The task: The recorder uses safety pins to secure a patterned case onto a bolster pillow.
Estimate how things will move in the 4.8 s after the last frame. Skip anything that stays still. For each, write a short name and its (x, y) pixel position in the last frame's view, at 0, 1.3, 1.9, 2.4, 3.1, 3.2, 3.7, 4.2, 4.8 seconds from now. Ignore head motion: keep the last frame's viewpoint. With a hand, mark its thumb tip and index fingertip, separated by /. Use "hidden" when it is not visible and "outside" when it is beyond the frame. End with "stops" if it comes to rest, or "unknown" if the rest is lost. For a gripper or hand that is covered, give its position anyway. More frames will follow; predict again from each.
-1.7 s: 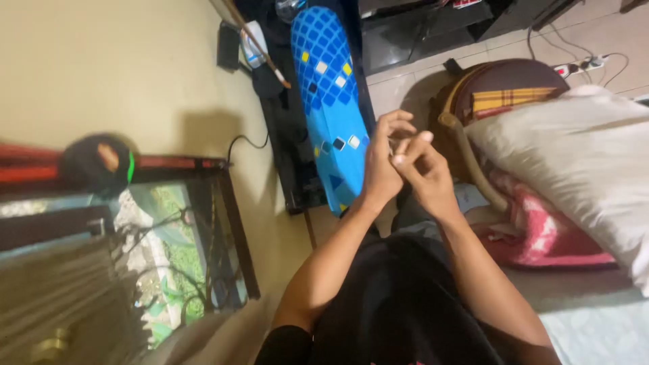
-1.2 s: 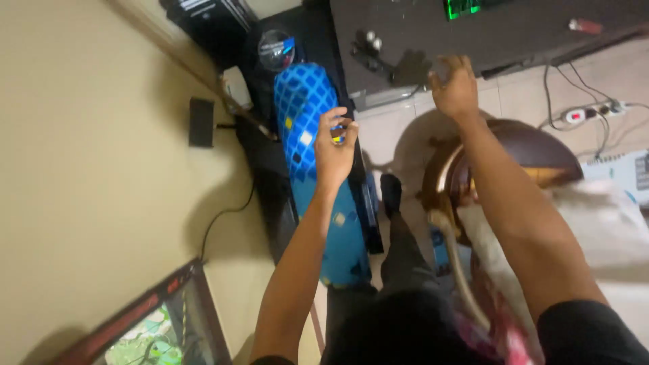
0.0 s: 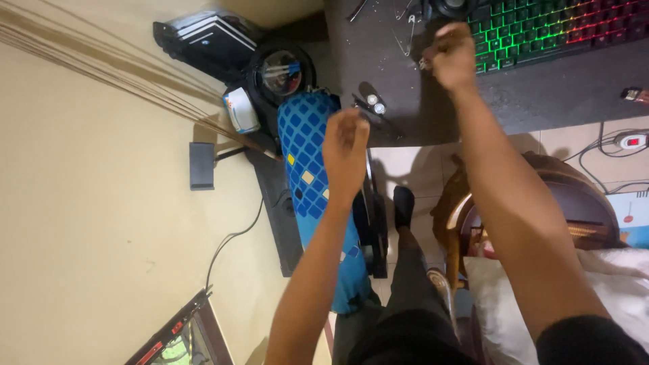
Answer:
bunch of metal safety pins: (426, 59) (425, 66) (459, 79) (462, 75) (455, 64) (456, 65) (447, 75) (479, 118) outside
large open safety pin: (409, 12) (409, 12) (409, 12) (409, 12) (409, 12) (405, 13) (389, 17) (415, 47) outside
left hand: (365, 124)/(359, 112) (398, 46)/(381, 30) (399, 47)/(387, 44) (446, 70)/(436, 66) (429, 57)/(422, 50) (402, 31)/(398, 19) (390, 34)/(380, 27) (384, 49)/(377, 44) outside/(336, 360)
right hand: (433, 49)/(441, 32) (436, 68)/(440, 77) (460, 74)/(453, 78) (470, 69)/(450, 71) (464, 57)/(446, 64) (464, 57)/(452, 63) (456, 77)/(454, 71) (476, 116)/(472, 94) outside

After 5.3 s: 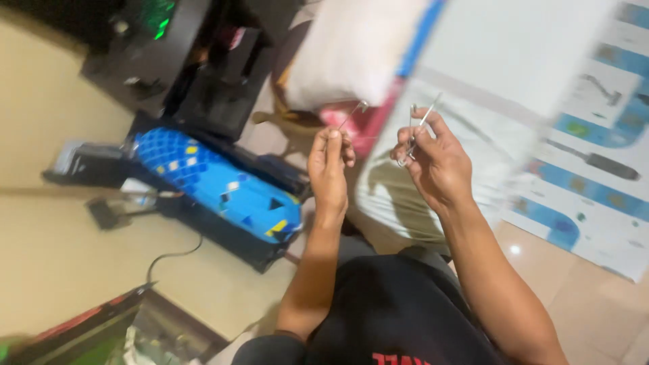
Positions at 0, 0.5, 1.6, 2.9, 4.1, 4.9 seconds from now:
bunch of metal safety pins: (416, 132) outside outside outside hidden hidden
large open safety pin: (353, 120) (596, 99) outside hidden hidden hidden
grey and white patterned bed sheet: (482, 112) (482, 112) (482, 112) (482, 112) outside outside
left hand: (332, 136)/(340, 134) (559, 113)/(562, 115) outside outside (558, 60)/(541, 66) (532, 85)/(527, 84)
right hand: (419, 130)/(414, 116) outside outside outside outside outside

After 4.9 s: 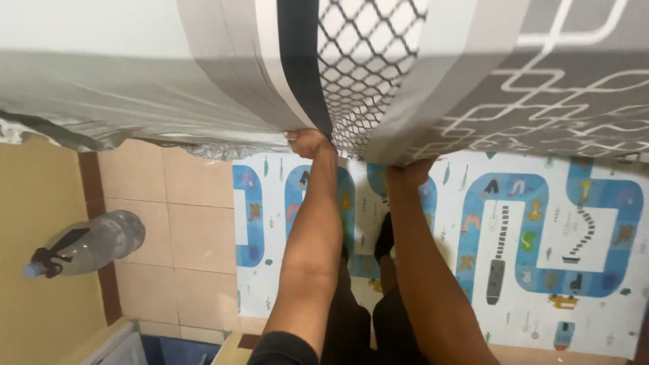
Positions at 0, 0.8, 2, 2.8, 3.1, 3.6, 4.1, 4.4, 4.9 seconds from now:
large open safety pin: hidden hidden hidden (372, 128) (361, 130) (383, 126) (450, 151) (397, 128) (377, 118)
grey and white patterned bed sheet: (350, 76) (340, 98) (327, 112) (314, 120) (320, 120) (329, 117) (330, 111) stops
left hand: (283, 133)/(301, 136) (291, 152)/(304, 151) (302, 130)/(314, 139) (306, 130)/(319, 137) (307, 131)/(322, 143) (308, 134)/(317, 144) (314, 135)/(322, 154) (312, 135)/(320, 151) (312, 136)/(317, 149)
right hand: (446, 150)/(427, 134) (446, 147)/(439, 137) (426, 189)/(439, 200) (385, 122)/(384, 118) (371, 111)/(367, 106) (389, 107)/(401, 102) (458, 142)/(466, 137) (411, 110)/(415, 112) (390, 95)/(405, 101)

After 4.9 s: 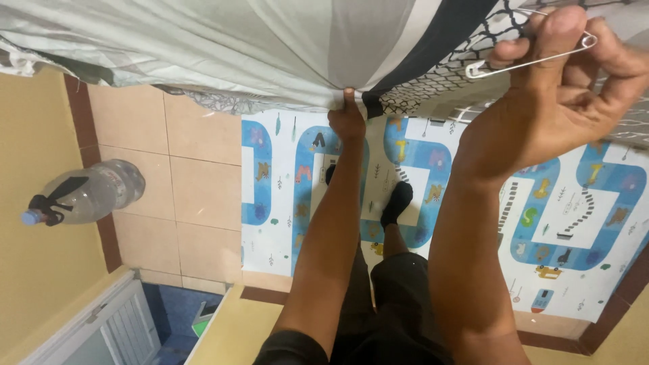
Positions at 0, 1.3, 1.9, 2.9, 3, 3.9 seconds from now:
large open safety pin: (531, 59) (524, 52) (522, 58) (506, 77) (515, 68) (527, 52)
grey and white patterned bed sheet: (383, 56) (367, 52) (383, 53) (372, 70) (372, 70) (363, 62)
left hand: (351, 86)/(350, 102) (474, 66)/(426, 33) (444, 38)/(435, 33) (451, 45)/(439, 40) (446, 59)/(446, 48) (463, 44)/(452, 35)
right hand: (567, 28)/(584, 38) (560, 28)/(574, 39) (561, 29)/(574, 50) (541, 61)/(555, 77) (548, 57)/(564, 65) (559, 25)/(549, 28)

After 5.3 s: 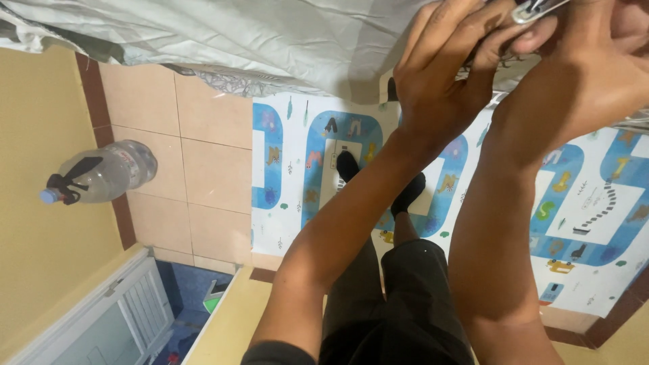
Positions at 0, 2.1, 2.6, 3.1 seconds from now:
grey and white patterned bed sheet: (380, 46) (389, 61) (383, 61) (433, 63)
left hand: (500, 29)/(496, 12) (541, 37)/(523, 29) (505, 47)/(498, 14) outside/(414, 19)

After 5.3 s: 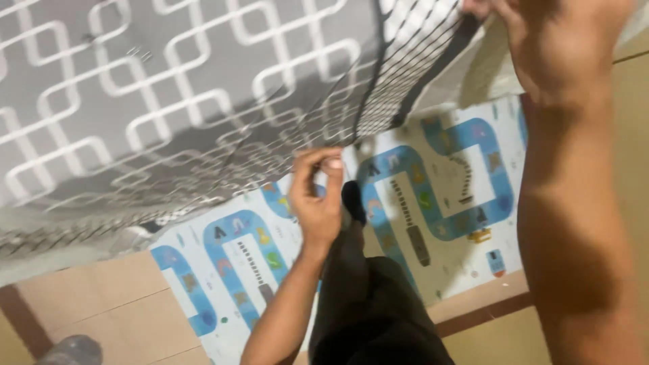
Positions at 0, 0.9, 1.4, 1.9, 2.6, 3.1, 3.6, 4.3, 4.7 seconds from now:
large open safety pin: hidden hidden hidden (429, 154) (460, 127) (481, 82) (476, 68) (467, 36) (465, 49)
grey and white patterned bed sheet: (264, 101) (343, 89) (350, 96) (354, 101) (363, 93) (364, 98) stops
left hand: (335, 164)/(334, 153) (357, 125)/(364, 131) (359, 128)/(369, 135) (368, 137)/(369, 130) (359, 138)/(362, 138) stops

